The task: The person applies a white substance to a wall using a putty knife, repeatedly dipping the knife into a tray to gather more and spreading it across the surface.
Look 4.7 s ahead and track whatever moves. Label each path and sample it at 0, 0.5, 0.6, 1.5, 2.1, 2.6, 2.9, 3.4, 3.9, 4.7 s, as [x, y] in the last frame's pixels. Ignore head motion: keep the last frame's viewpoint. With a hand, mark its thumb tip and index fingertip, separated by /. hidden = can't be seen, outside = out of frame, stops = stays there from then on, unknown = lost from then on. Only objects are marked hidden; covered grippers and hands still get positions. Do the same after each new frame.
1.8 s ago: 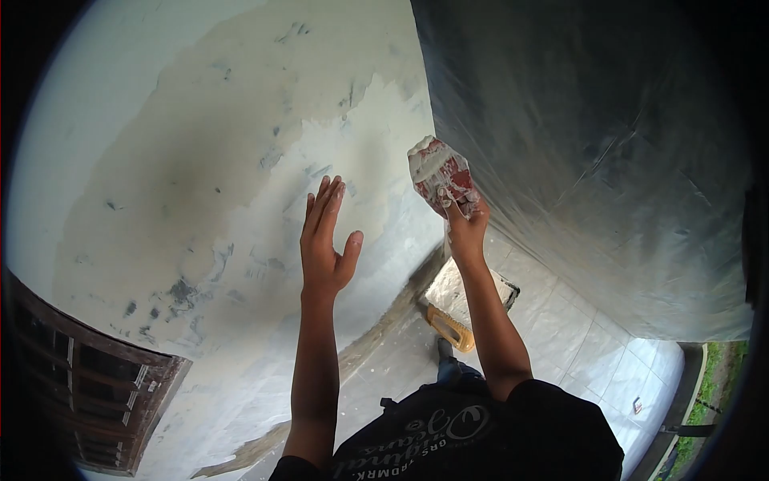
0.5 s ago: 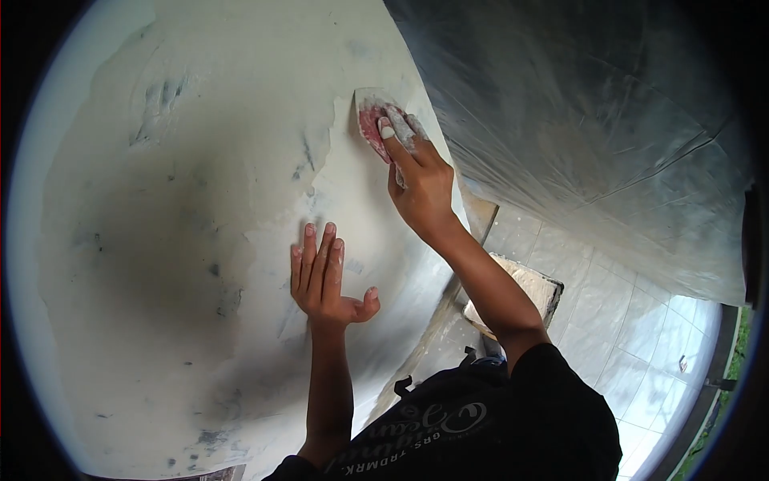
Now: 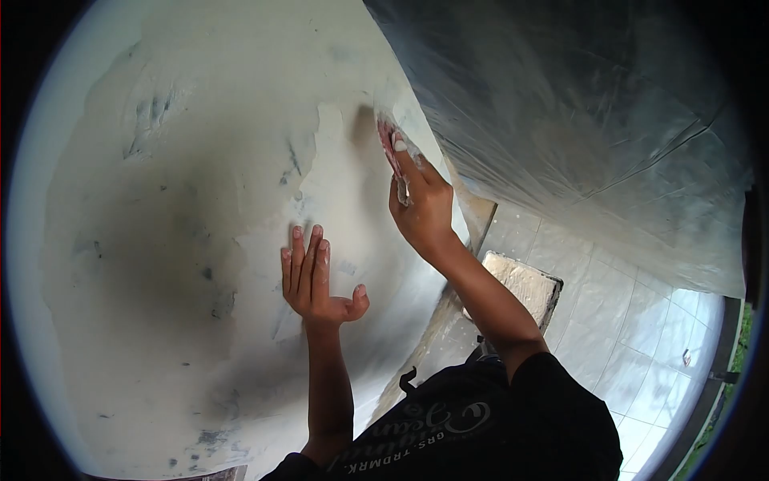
red putty knife: [390, 142] [394, 164] [400, 122] [378, 191] [382, 169] [379, 204] [365, 122] [402, 107] [416, 118] [345, 180]
right hand: [395, 188]/[393, 147] [400, 200]/[400, 166] [398, 163]/[399, 131] [386, 223]/[386, 193] [391, 208]/[386, 175] [396, 233]/[387, 199] [373, 164]/[369, 131] [397, 143]/[403, 109] [408, 154]/[415, 122] [363, 217]/[353, 187]

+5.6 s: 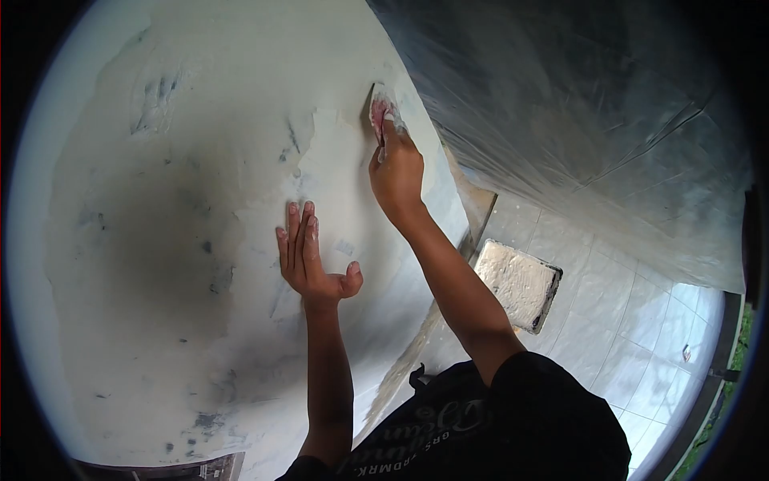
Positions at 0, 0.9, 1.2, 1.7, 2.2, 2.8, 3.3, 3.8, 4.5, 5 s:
red putty knife: [382, 115] [400, 169] [372, 114] [368, 109] [375, 124] [372, 123] [364, 124] [383, 95] [365, 145] [323, 148]
left hand: [352, 257]/[309, 215] [349, 258]/[309, 216] [351, 258]/[308, 217] [349, 264]/[308, 219] [327, 269]/[290, 223] [335, 265]/[298, 221] unknown
right hand: [381, 158]/[387, 126] [403, 207]/[408, 175] [374, 154]/[378, 125] [373, 149]/[375, 118] [372, 167]/[374, 128] [367, 157]/[373, 125] [358, 158]/[364, 126] [370, 127]/[383, 95] [363, 175]/[367, 143] [329, 192]/[327, 154]

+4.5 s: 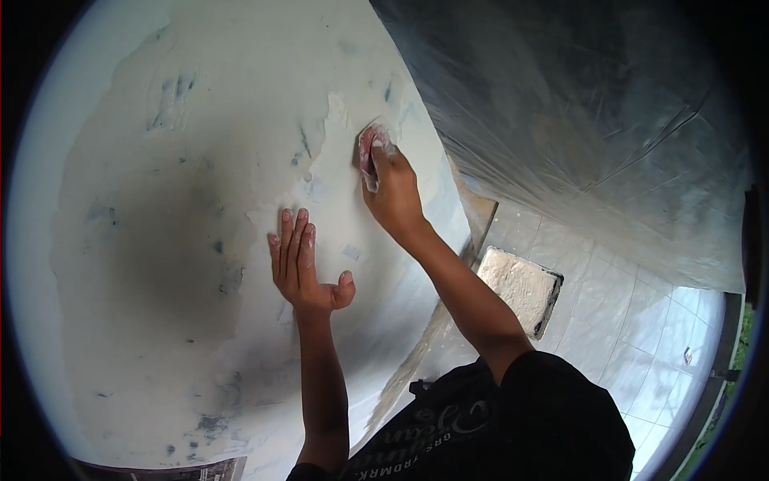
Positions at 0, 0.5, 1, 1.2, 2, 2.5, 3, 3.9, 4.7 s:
red putty knife: [373, 152] [334, 154] [327, 145] [350, 213] [359, 144] [372, 162] [372, 178] [345, 151] [365, 154]
right hand: [371, 181]/[375, 150] [338, 196]/[337, 159] [337, 188]/[331, 150] [354, 232]/[348, 198] [360, 176]/[361, 145] [369, 191]/[372, 162] [369, 206]/[373, 177] [349, 186]/[347, 152] [360, 182]/[361, 150]

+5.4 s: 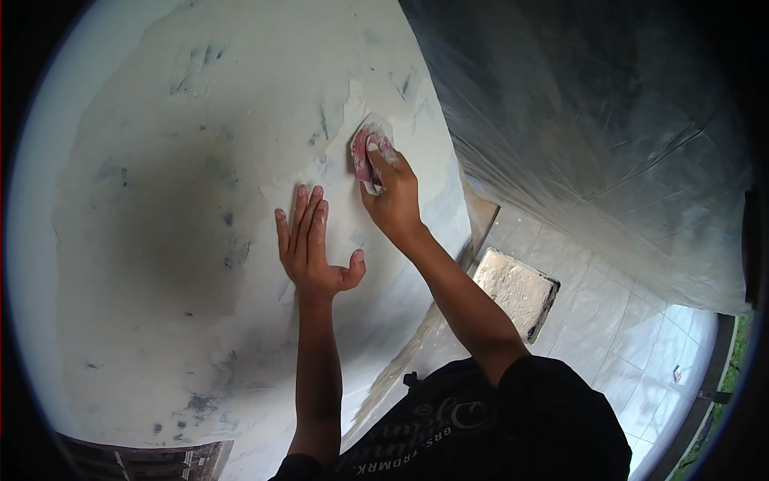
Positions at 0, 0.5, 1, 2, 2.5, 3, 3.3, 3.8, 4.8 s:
red putty knife: [370, 149] [368, 130] [374, 120] [364, 119] [361, 126] [359, 119] [387, 146] [392, 146] [402, 177]
right hand: [367, 188]/[371, 154] [367, 164]/[371, 130] [374, 154]/[377, 120] [369, 151]/[370, 119] [364, 165]/[364, 128] [361, 150]/[362, 118] [383, 168]/[387, 136] [388, 166]/[387, 134] [400, 199]/[402, 168]

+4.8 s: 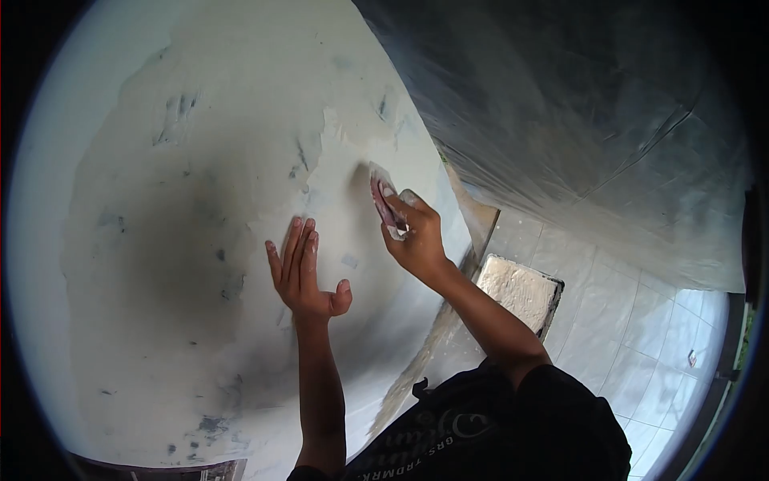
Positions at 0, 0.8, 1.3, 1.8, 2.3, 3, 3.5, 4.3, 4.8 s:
red putty knife: [384, 198] [401, 211] [356, 181] [372, 122] [397, 220] [415, 188] [395, 111] [357, 162] [353, 195]
right hand: [385, 220]/[384, 190] [396, 230]/[399, 200] [355, 214]/[358, 179] [379, 152]/[376, 119] [393, 233]/[397, 209] [422, 203]/[418, 190] [393, 131]/[400, 107] [345, 210]/[357, 170] [336, 230]/[358, 193]

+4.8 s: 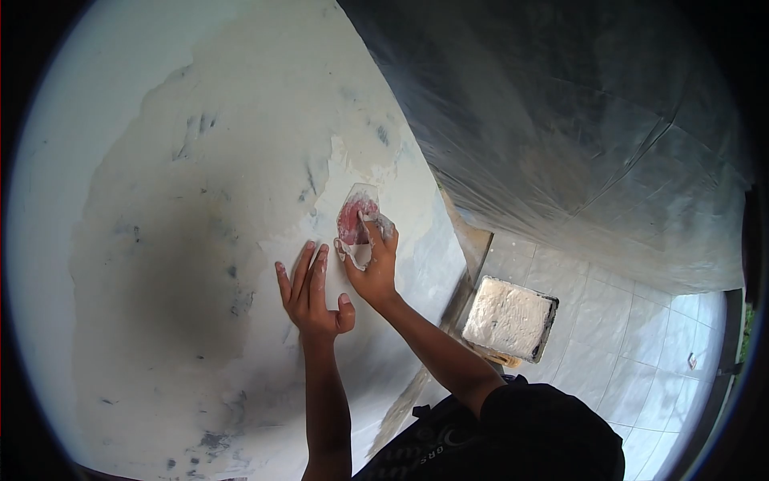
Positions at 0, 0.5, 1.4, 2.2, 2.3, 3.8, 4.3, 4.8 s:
red putty knife: [357, 219] [362, 222] [433, 183] [408, 174] [409, 158] [404, 195] [416, 173] [467, 228]
left hand: [340, 291]/[322, 252] [340, 290]/[322, 251] [340, 287]/[325, 251] [341, 286]/[324, 249] [341, 285]/[325, 249] [340, 284]/[325, 249] [340, 285]/[325, 250] [378, 284]/[363, 246]
right hand: [341, 252]/[361, 216] [347, 245]/[374, 214] [429, 203]/[429, 190] [404, 199]/[412, 174] [404, 181]/[412, 157] [404, 219]/[406, 191] [416, 200]/[421, 176] [475, 237]/[475, 222]

